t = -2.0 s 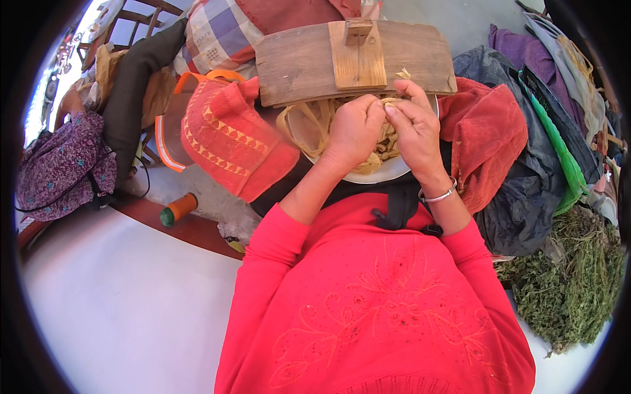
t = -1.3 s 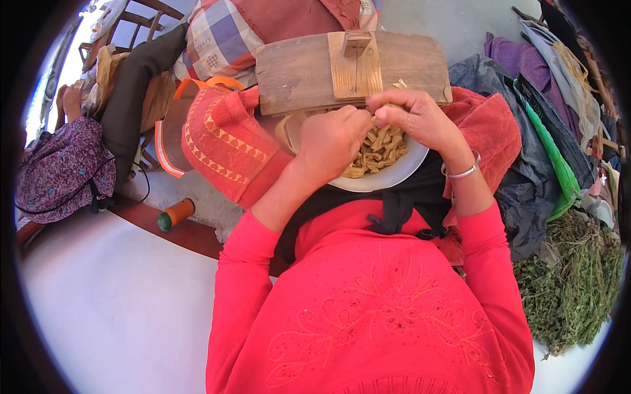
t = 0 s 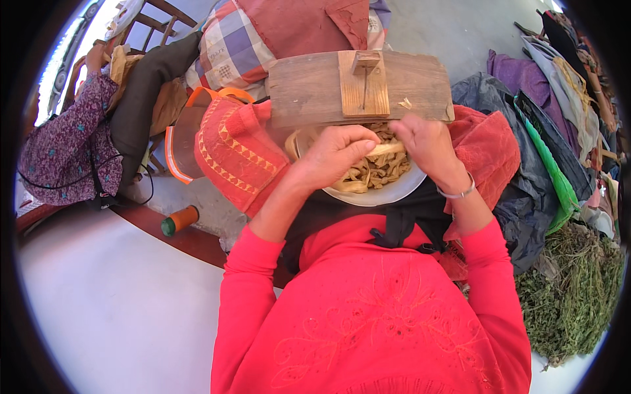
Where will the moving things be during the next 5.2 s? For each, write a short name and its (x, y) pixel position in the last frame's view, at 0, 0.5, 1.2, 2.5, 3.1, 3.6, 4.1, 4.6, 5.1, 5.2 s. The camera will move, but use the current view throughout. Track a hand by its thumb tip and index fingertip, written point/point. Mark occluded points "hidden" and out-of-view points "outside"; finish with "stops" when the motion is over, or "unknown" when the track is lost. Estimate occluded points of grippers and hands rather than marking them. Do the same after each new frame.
bundle of long pale yellow tofu skin strips: (384, 149) (396, 114) (389, 147) (381, 129) (350, 97) (385, 145) (392, 115) (389, 145) (387, 130) (382, 129)
left hand: (374, 141)/(377, 147) (400, 132)/(404, 119) (389, 158)/(390, 134) (372, 128)/(370, 129) (341, 91)/(338, 93) (374, 140)/(374, 149) (397, 133)/(401, 128) (375, 148)/(381, 138) (383, 131)/(380, 133) (376, 131)/(378, 138)
right hand: (391, 127)/(396, 128) (393, 116)/(389, 99) (388, 145)/(377, 141) (395, 123)/(390, 122) (385, 98)/(384, 96) (391, 122)/(403, 129) (391, 117)/(384, 105) (384, 140)/(376, 151) (388, 140)/(385, 135) (390, 135)/(389, 130)

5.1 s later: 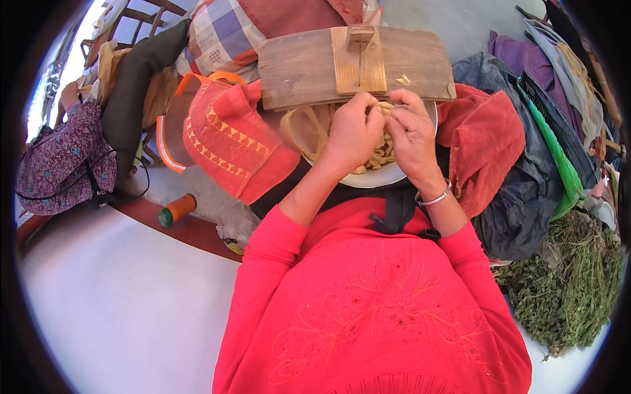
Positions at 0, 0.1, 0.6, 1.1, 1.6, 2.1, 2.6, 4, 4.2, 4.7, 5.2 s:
bundle of long pale yellow tofu skin strips: (385, 108) (380, 108) (374, 123) (358, 73) (356, 102) (403, 95) (394, 125) (378, 119) (369, 87) (341, 78) (373, 158)
left hand: (380, 109)/(377, 112) (373, 110)/(376, 117) (366, 125)/(364, 121) (342, 74)/(344, 73) (370, 101)/(371, 102) (388, 106)/(400, 106) (374, 130)/(382, 116) (369, 120)/(366, 119) (352, 89)/(356, 91) (334, 75)/(332, 79) (374, 105)/(373, 121)
right hand: (386, 119)/(383, 114) (388, 114)/(387, 109) (383, 111)/(376, 107) (379, 73)/(376, 72) (372, 90)/(376, 93) (395, 92)/(384, 82) (388, 121)/(385, 127) (392, 114)/(388, 113) (391, 84)/(387, 82) (382, 83)/(384, 77) (375, 146)/(374, 162)

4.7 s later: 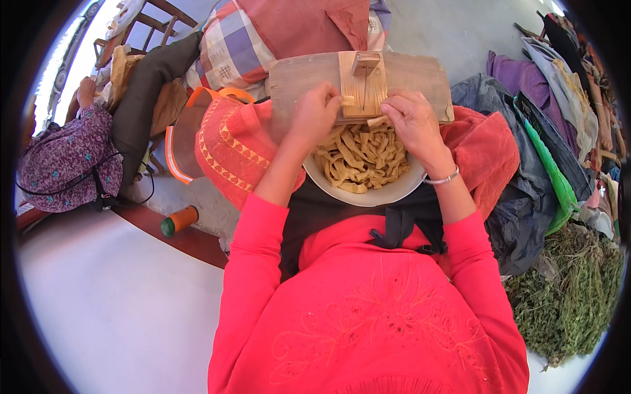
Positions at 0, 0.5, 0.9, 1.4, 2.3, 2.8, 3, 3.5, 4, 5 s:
bundle of long pale yellow tofu skin strips: (347, 100) (375, 178) (386, 124) (372, 170) (371, 170) (384, 140) (383, 139) (364, 95) (338, 108) (345, 181)
left hand: (340, 97)/(338, 101) (377, 128)/(376, 143) (391, 140)/(398, 129) (361, 178)/(368, 161) (360, 166)/(359, 170) (377, 143)/(370, 137) (371, 141)/(367, 135) (351, 96)/(351, 95) (333, 108)/(337, 105) (358, 184)/(353, 183)
right hand: (385, 107)/(387, 101) (378, 167)/(377, 182) (387, 119)/(386, 107) (368, 167)/(358, 176) (434, 110)/(426, 104) (389, 137)/(383, 138) (396, 134)/(391, 131) (384, 90)/(382, 91) (389, 144)/(389, 141) (363, 195)/(372, 192)

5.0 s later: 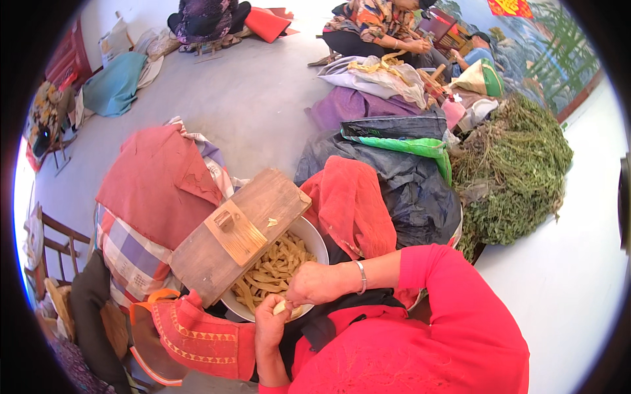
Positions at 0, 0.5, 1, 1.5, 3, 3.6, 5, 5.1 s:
bundle of long pale yellow tofu skin strips: (280, 307) (305, 307) (341, 305) (288, 251) (285, 263) (245, 239) (289, 260) (290, 265)
left hand: (290, 302)/(286, 303) (296, 291)/(296, 290) (296, 273)/(303, 270) (290, 264)/(288, 260) (278, 273)/(275, 271) (233, 246)/(230, 247) (281, 273)/(280, 264) (287, 275)/(282, 264)
right hand: (299, 306)/(303, 298) (280, 307)/(283, 295) (335, 308)/(325, 312) (288, 251)/(285, 247) (285, 248)/(278, 246) (257, 226)/(257, 225) (285, 263)/(283, 266) (286, 265)/(283, 273)

